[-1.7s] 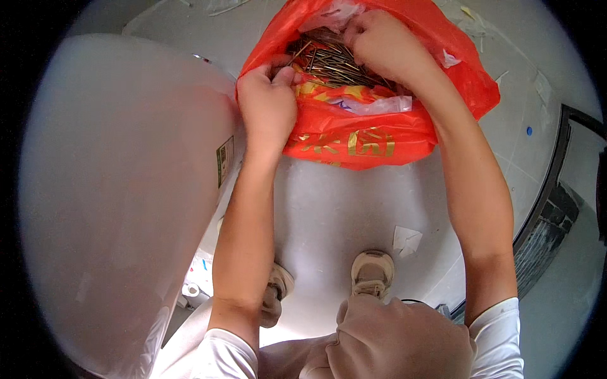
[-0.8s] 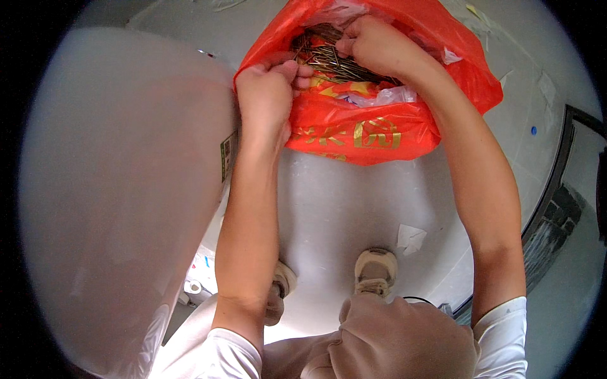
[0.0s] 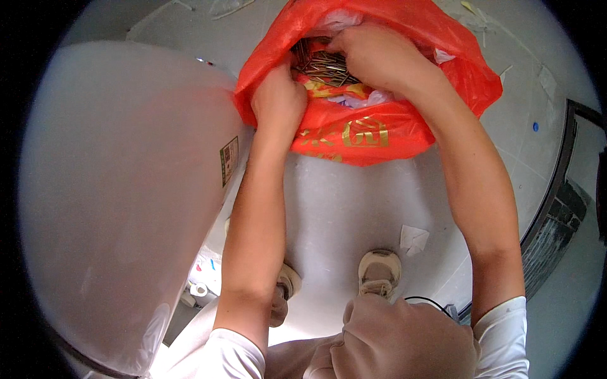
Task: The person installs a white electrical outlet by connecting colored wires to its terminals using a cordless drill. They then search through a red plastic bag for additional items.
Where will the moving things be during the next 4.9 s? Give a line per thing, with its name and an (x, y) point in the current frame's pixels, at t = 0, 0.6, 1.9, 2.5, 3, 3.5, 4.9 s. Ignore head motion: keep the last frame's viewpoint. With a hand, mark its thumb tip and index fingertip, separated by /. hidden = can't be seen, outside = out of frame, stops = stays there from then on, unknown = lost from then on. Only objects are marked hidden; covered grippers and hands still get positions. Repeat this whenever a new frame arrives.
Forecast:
handful of brass screws: (288, 65) (285, 67) (339, 70) (350, 73) (366, 77) (380, 70) (358, 78)
left hand: (290, 78)/(292, 60) (275, 58)/(284, 57) (332, 73)/(327, 65) (340, 78)/(339, 72) (312, 87)/(310, 74) (321, 72)/(319, 67) (329, 76)/(339, 83)
right hand: (355, 56)/(332, 50) (310, 53)/(313, 51) (349, 64)/(339, 68) (362, 51)/(334, 47) (364, 63)/(353, 52) (379, 60)/(372, 46) (356, 64)/(342, 56)

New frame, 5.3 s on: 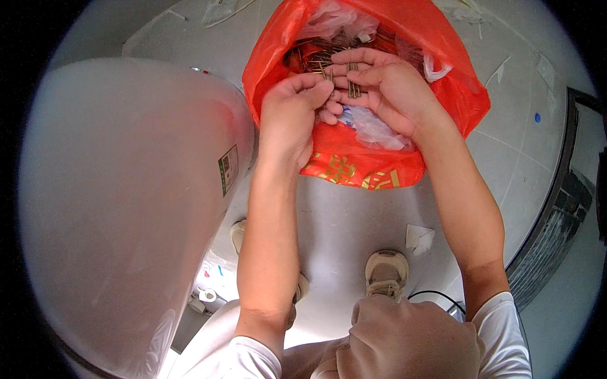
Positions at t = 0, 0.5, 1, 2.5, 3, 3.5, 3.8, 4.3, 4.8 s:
large red plastic bag: (365, 92) (360, 85) (357, 83) (361, 81) (368, 85) (375, 92) (372, 91) (372, 94) (377, 96)
red and yellow striped bag: hidden (317, 91) (331, 90) (320, 92) (334, 96) (343, 105) (338, 104) (340, 105) (354, 107)
handful of brass screws: (353, 81) (338, 49) hidden hidden hidden hidden hidden hidden hidden
left hand: (326, 79)/(333, 82) (279, 97)/(280, 93) (283, 66)/(283, 39) (286, 94)/(278, 74) (310, 86)/(308, 72) (313, 131)/(325, 107) (301, 115)/(303, 100) (313, 91)/(306, 80) (330, 91)/(330, 82)
right hand: (351, 67)/(336, 60) (329, 60)/(316, 53) (307, 20)/(298, 25) (325, 62)/(321, 59) (362, 101)/(366, 85) (377, 114)/(368, 99) (372, 110)/(363, 83) (382, 116)/(372, 97) (395, 136)/(385, 108)

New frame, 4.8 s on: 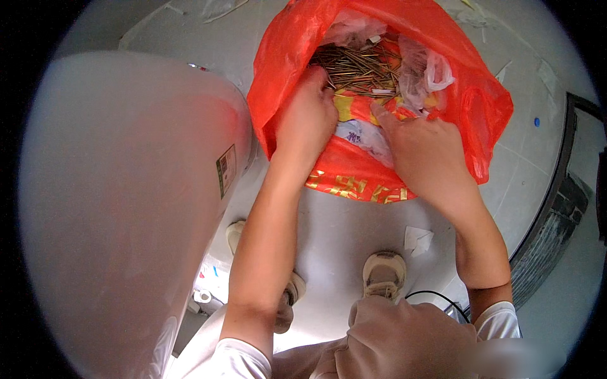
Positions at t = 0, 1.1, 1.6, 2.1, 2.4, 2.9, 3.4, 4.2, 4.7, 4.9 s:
red and yellow striped bag: (356, 108) (366, 110) (361, 116) (364, 114) (369, 116) (384, 118) (359, 118) (390, 113) (377, 111) (377, 111)
left hand: (330, 91)/(330, 82) (340, 135)/(356, 116) (339, 137)/(354, 119) (340, 136)/(348, 117) (341, 137)/(347, 116) (353, 115)/(363, 95) (389, 98)/(390, 85) (355, 87)/(364, 71) (362, 96)/(373, 80) (363, 106)/(370, 95)
right hand: (397, 139)/(387, 110) (386, 99)/(384, 86) (375, 99)/(381, 91) (379, 94)/(376, 80) (393, 107)/(392, 93) (419, 129)/(417, 126) (427, 129)/(421, 113) (435, 119)/(428, 102) (420, 97)/(394, 84) (418, 100)/(395, 78)

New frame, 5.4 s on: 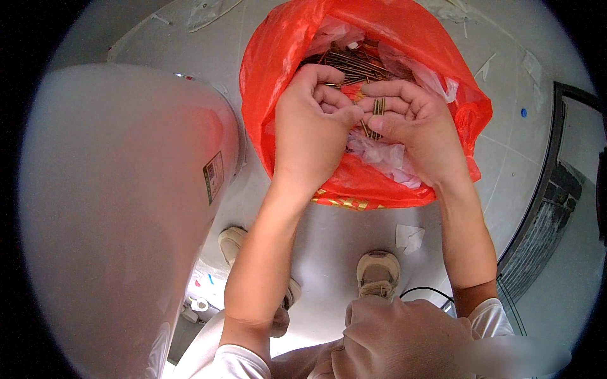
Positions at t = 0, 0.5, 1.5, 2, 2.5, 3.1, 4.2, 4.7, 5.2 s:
large red plastic bag: (364, 102) (364, 102) (365, 101) (363, 101) (366, 102) (362, 101) (349, 100) stops
red and yellow striped bag: (353, 95) (353, 95) (384, 114) (373, 117) (364, 114) (364, 114) (364, 114) (380, 126) (363, 131)
handful of brass screws: (377, 119) (391, 100) hidden hidden (423, 88) hidden hidden hidden hidden
left hand: (357, 108)/(343, 82) (347, 95)/(338, 82) (363, 117)/(373, 106) (377, 94)/(378, 84) (342, 102)/(338, 99) (341, 83)/(356, 44) (300, 39)/(302, 25) (367, 113)/(379, 103) (333, 157)/(339, 136)
right hand: (373, 120)/(368, 93) (384, 99)/(381, 79) (412, 118)/(401, 105) (415, 114)/(408, 107) (421, 99)/(406, 79) (386, 107)/(368, 85) (375, 120)/(363, 75) (419, 125)/(426, 115) (393, 152)/(397, 135)

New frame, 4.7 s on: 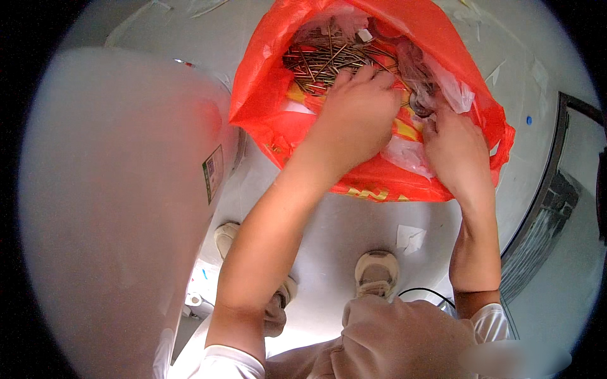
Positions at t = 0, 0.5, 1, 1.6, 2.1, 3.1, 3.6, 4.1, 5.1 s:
large red plastic bag: (368, 97) (372, 96) (372, 96) (372, 96) (372, 96) (372, 96) (372, 96) (372, 96) (371, 83)
red and yellow striped bag: (394, 125) (376, 129) (384, 81) (390, 84) (361, 134) (349, 84) stops
translucent plastic bag: (339, 23) (339, 23) (339, 23) (339, 23) hidden hidden hidden hidden (337, 9)
white plastic cover plate: (297, 107) hidden hidden hidden hidden (300, 122) (274, 105) hidden hidden
white plastic bag with blue print: (403, 154) (403, 154) (403, 154) (403, 154) (379, 146) (319, 129) (328, 136) (334, 128) (366, 143)
left hand: (377, 109)/(390, 100) (339, 154)/(347, 132) (337, 69)/(334, 52) (319, 96)/(321, 84) (290, 142)/(301, 126) (291, 137)/(285, 115) (256, 105)/(252, 106) (301, 141)/(299, 131) (309, 32)/outside
right hand: (429, 126)/(435, 116) (401, 152)/(406, 134) (431, 76)/(435, 75) (464, 87)/(455, 73) (407, 178)/(409, 158) (342, 142)/(331, 120) (354, 134)/(355, 125) (352, 126)/(356, 120) (383, 21)/(381, 19)

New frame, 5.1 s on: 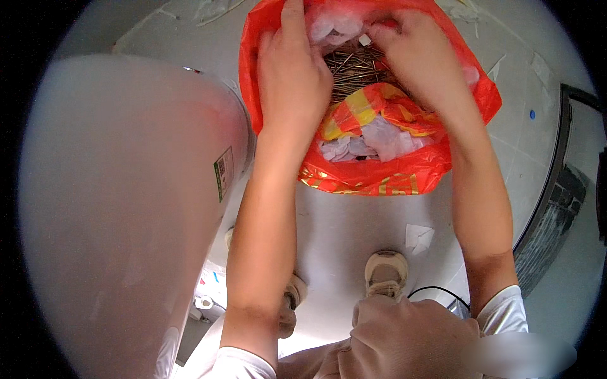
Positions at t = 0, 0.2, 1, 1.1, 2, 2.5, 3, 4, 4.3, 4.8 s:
red and yellow striped bag: (372, 106) (372, 106) (372, 106) (372, 106) (372, 106) (372, 106) (372, 106) (389, 113) (385, 121) (410, 128)
translucent plastic bag: (335, 27) (345, 33) (314, 128) (314, 123) (363, 116) (350, 123) (350, 123) (347, 101) (325, 119) (325, 119)
left hand: (312, 47)/(295, 4) (303, 57)/(308, 48) (276, 115)/(275, 109) (269, 120)/(270, 112) (337, 162)/(349, 150) (311, 67)/(296, 31) (302, 54)/(286, 32) (339, 114)/(332, 107) (413, 128)/(428, 104) (400, 149)/(406, 136)
right hand: (377, 34)/(376, 31) outside (355, 111)/(352, 101) (350, 126)/(355, 114) (374, 94)/(385, 90) (363, 73)/(366, 45) (389, 44)/(393, 39) (444, 100)/(452, 98) (433, 124)/(452, 107) (459, 88)/(469, 86)

